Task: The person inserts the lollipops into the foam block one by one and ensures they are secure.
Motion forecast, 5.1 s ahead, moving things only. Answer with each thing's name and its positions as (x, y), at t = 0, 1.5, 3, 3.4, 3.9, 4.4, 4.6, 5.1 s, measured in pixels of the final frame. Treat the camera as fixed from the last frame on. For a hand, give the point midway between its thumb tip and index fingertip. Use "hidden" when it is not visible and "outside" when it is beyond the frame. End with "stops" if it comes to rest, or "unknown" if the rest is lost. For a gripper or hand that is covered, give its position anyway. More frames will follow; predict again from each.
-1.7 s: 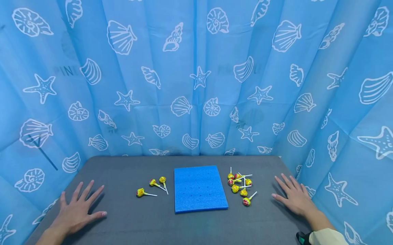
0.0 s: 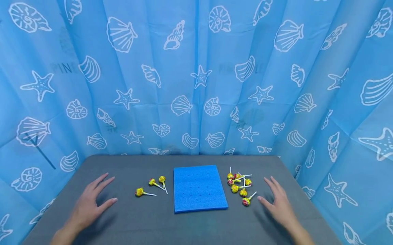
yellow wrapped lollipop: (141, 193) (141, 193) (142, 191) (142, 192) (142, 191) (140, 186) (140, 182) (138, 169)
left hand: (120, 188) (142, 183) (145, 191) (145, 191) (145, 190) (144, 186) (145, 182) (142, 168)
right hand: (265, 188) (226, 194) (220, 196) stops

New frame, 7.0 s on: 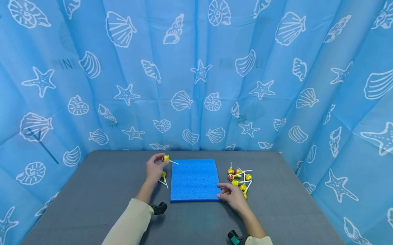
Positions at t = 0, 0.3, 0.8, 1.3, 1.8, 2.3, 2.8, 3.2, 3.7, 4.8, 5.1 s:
yellow wrapped lollipop: (167, 159) (171, 160) (176, 161) (180, 159) (183, 158) stops
left hand: (170, 158) (173, 160) (179, 160) (184, 158) (188, 157) (189, 157) (190, 157) (189, 157) (185, 159) (170, 173) (169, 173)

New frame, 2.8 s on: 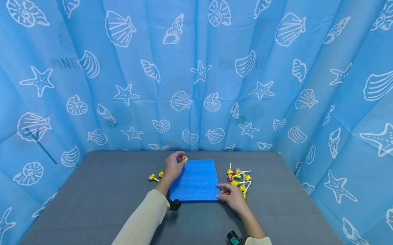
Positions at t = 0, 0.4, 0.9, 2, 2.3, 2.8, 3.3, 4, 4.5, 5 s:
yellow wrapped lollipop: (161, 175) (161, 175) (161, 175) (161, 175) (161, 175) (160, 176) (160, 176) (164, 174) (166, 171) (169, 165)
left hand: (189, 157) (188, 157) (185, 160) (169, 173) (168, 174) (168, 173) (167, 173) (171, 172) (173, 170) (175, 164)

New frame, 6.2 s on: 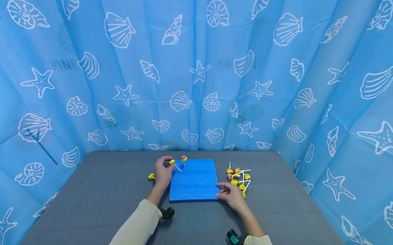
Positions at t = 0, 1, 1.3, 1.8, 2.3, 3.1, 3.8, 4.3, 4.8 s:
yellow wrapped lollipop: (173, 163) (180, 164) stops
left hand: (177, 161) (186, 163) (186, 164) (185, 163) (181, 164) (165, 168) (155, 172) stops

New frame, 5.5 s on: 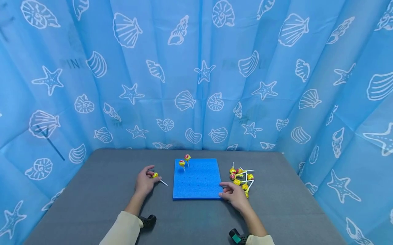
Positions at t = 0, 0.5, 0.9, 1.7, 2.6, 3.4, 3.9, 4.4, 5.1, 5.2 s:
yellow wrapped lollipop: (156, 176) (157, 173) (163, 171) (174, 165) (179, 169) (181, 171) stops
left hand: (160, 172) (163, 171) (168, 170) (180, 164) (186, 168) (188, 171) (189, 172) (188, 172) (185, 175) (184, 175)

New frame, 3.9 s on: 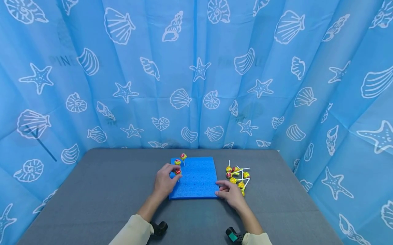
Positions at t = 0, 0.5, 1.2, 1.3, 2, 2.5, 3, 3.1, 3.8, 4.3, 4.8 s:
left hand: (185, 171) (184, 172) (180, 174) (180, 175) (179, 183) (179, 184) stops
right hand: (220, 188) (220, 188) (219, 187) (219, 188) (219, 187) (219, 188) (219, 186) (221, 184) (232, 171) (231, 172) (230, 175)

